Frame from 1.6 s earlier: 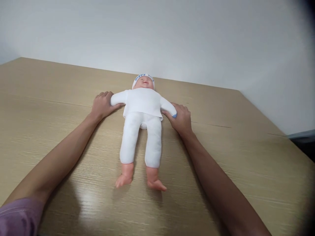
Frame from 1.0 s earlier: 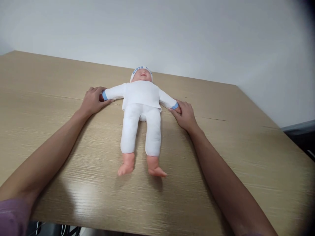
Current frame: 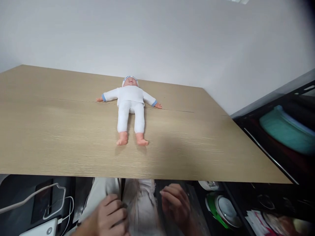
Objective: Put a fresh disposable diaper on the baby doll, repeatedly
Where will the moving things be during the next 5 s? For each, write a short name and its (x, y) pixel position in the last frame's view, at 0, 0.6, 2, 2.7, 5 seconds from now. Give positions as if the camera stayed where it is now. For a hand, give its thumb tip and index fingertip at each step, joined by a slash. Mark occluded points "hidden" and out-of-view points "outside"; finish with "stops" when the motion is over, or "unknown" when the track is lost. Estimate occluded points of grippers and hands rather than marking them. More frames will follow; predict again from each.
white disposable diaper: (141, 206) (144, 220) (131, 203) (129, 177) (127, 125)
left hand: (128, 228)/(126, 221) (147, 219)/(144, 206) (126, 225)/(121, 199) (126, 134)/(142, 135) (122, 126)/(126, 118)
right hand: (164, 194)/(160, 194) (153, 207)/(152, 205) (119, 170)/(122, 151) (120, 169)/(123, 151) (144, 122)/(139, 114)

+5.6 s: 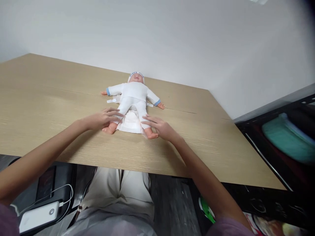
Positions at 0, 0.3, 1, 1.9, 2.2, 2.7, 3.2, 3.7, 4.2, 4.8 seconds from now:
baby doll in white outfit: (134, 98) (133, 110) stops
white disposable diaper: (130, 120) (131, 121) (136, 97) (133, 112) stops
left hand: (110, 123)/(122, 123) (121, 131)/(124, 122) (129, 88)/(125, 91) (128, 97)/(127, 103) (127, 100)/(125, 98) (149, 108)/(147, 106) (148, 117)/(147, 106) (147, 117)/(148, 107) (146, 117)/(147, 106) (147, 118)/(148, 103)
right hand: (153, 126)/(142, 123) (142, 131)/(140, 122) (147, 94)/(145, 99) (143, 101)/(143, 107) (151, 107)/(152, 108) (151, 117)/(155, 119) (150, 119)/(154, 121) (151, 118)/(155, 123) (145, 106)/(147, 112) (145, 116)/(141, 106)

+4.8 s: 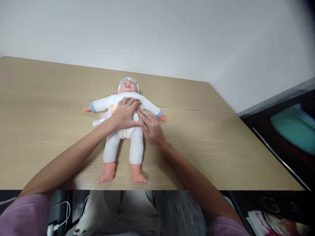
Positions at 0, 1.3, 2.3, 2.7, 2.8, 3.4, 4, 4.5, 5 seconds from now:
left hand: (143, 124)/(144, 105) (104, 118)/(96, 123) (112, 105)/(101, 114) (124, 106)/(115, 115) (124, 104)/(118, 115) (118, 108)/(116, 105) (112, 104)/(110, 101) (123, 139)/(117, 135) (123, 135)/(118, 135)
right hand: (140, 123)/(135, 111) (112, 109)/(109, 104) (117, 116)/(114, 106) (117, 118)/(117, 104) (116, 117)/(118, 104) (122, 108)/(123, 104) (132, 109)/(128, 104) (131, 144)/(131, 141) (129, 137)/(130, 138)

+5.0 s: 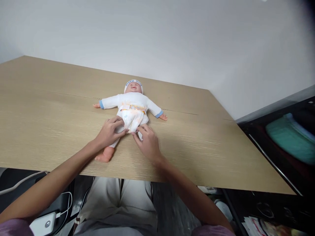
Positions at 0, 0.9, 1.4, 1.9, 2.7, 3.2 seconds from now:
left hand: (128, 130)/(123, 130) (127, 130)/(121, 123) (127, 123)/(128, 122) (129, 123)/(130, 123) (122, 123)/(120, 120) (116, 105)/(111, 97)
right hand: (133, 133)/(134, 133) (137, 131)/(141, 129) (136, 128)/(139, 131) (135, 127)/(137, 130) (143, 134)/(143, 128) (150, 109)/(154, 102)

